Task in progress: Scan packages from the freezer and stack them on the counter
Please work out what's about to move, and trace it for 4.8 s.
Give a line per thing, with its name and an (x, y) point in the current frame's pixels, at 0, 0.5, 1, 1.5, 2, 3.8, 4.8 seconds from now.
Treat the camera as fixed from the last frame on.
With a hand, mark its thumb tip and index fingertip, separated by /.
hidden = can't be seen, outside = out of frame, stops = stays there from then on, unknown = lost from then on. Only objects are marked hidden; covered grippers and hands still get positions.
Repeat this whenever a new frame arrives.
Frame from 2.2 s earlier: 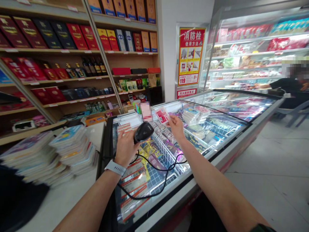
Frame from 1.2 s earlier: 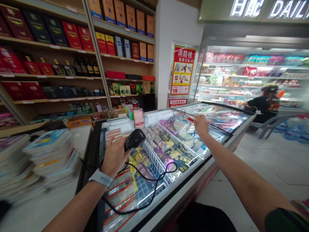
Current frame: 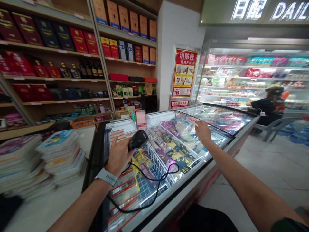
black corded barcode scanner: (139, 139) (139, 139) (139, 140) (136, 145) (140, 140) hidden (141, 141)
clear flat package with blue label: (57, 139) (57, 139) (57, 139) (57, 139) (57, 139) (107, 127) (151, 122)
right hand: (197, 126)/(195, 122) (185, 124)/(184, 120) (153, 123)/(152, 118) (106, 129)/(106, 120) (58, 156)/(57, 134) (113, 131)/(105, 127) (151, 126)/(152, 122)

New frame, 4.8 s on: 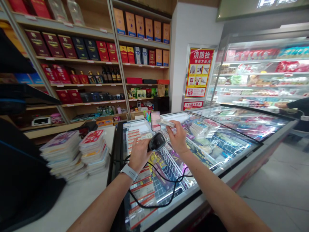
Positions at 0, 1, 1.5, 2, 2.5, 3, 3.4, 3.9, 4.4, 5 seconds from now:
clear flat package with blue label: (168, 123) (176, 126) (182, 125) (178, 126) (173, 130) stops
right hand: (168, 127)/(168, 123) (178, 131)/(179, 128) (183, 131)/(184, 128) (183, 131)/(182, 127) (179, 132)/(178, 128) stops

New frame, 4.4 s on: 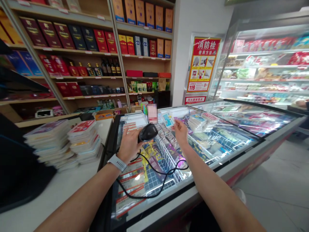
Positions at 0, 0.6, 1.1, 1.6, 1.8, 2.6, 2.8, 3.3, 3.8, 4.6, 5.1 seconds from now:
clear flat package with blue label: (168, 121) (168, 121) (168, 121) (168, 121) (168, 121) (170, 121) (172, 119) (189, 111) (197, 113) (198, 116) (197, 117)
right hand: (174, 124)/(174, 121) (175, 125)/(175, 121) (174, 125)/(174, 121) (174, 125)/(174, 121) (174, 124)/(174, 121) (176, 125)/(176, 122) (178, 123)/(178, 121) (195, 115)/(194, 112) (202, 120)/(200, 116) (202, 124)/(199, 120) (198, 123)/(198, 118)

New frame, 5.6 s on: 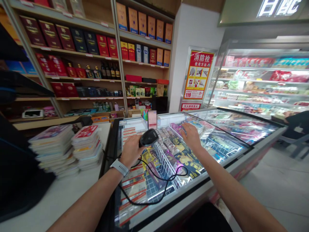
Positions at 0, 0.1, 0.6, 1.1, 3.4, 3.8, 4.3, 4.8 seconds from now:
clear flat package with red label: (85, 132) (85, 132) (85, 132) (85, 132) (128, 122) (154, 119) (168, 121) (171, 127)
right hand: (182, 130)/(181, 125) (179, 130)/(179, 125) (149, 127)/(148, 121) (100, 138)/(100, 125) (134, 127)/(132, 120) (158, 124)/(158, 119) (172, 127)/(172, 123) (172, 132)/(175, 126)

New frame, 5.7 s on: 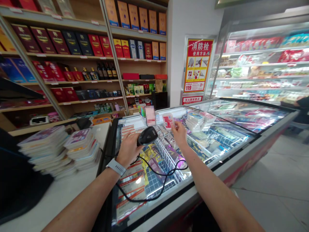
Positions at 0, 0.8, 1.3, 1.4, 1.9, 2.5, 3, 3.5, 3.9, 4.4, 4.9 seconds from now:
clear flat package with red label: (168, 121) (167, 122) (166, 122) (166, 122) (166, 122) (166, 122) (166, 122) (169, 121) (186, 113) (207, 114) (206, 114)
right hand: (172, 125)/(172, 124) (173, 125)/(173, 122) (173, 124)/(172, 121) (173, 124)/(172, 121) (173, 124)/(173, 121) (173, 124)/(173, 121) (173, 124)/(173, 121) (175, 123)/(175, 120) (192, 116)/(192, 112) (213, 115)/(211, 111) (212, 120)/(208, 116)

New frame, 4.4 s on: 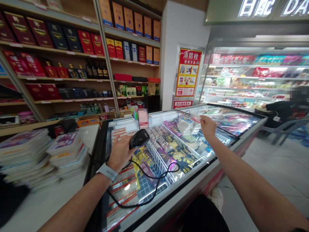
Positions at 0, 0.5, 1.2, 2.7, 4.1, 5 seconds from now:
right hand: (201, 120)/(200, 116) (200, 124)/(197, 120) (201, 125)/(197, 119) (173, 130)/(171, 126) (71, 151)/(72, 137) (66, 155)/(63, 154)

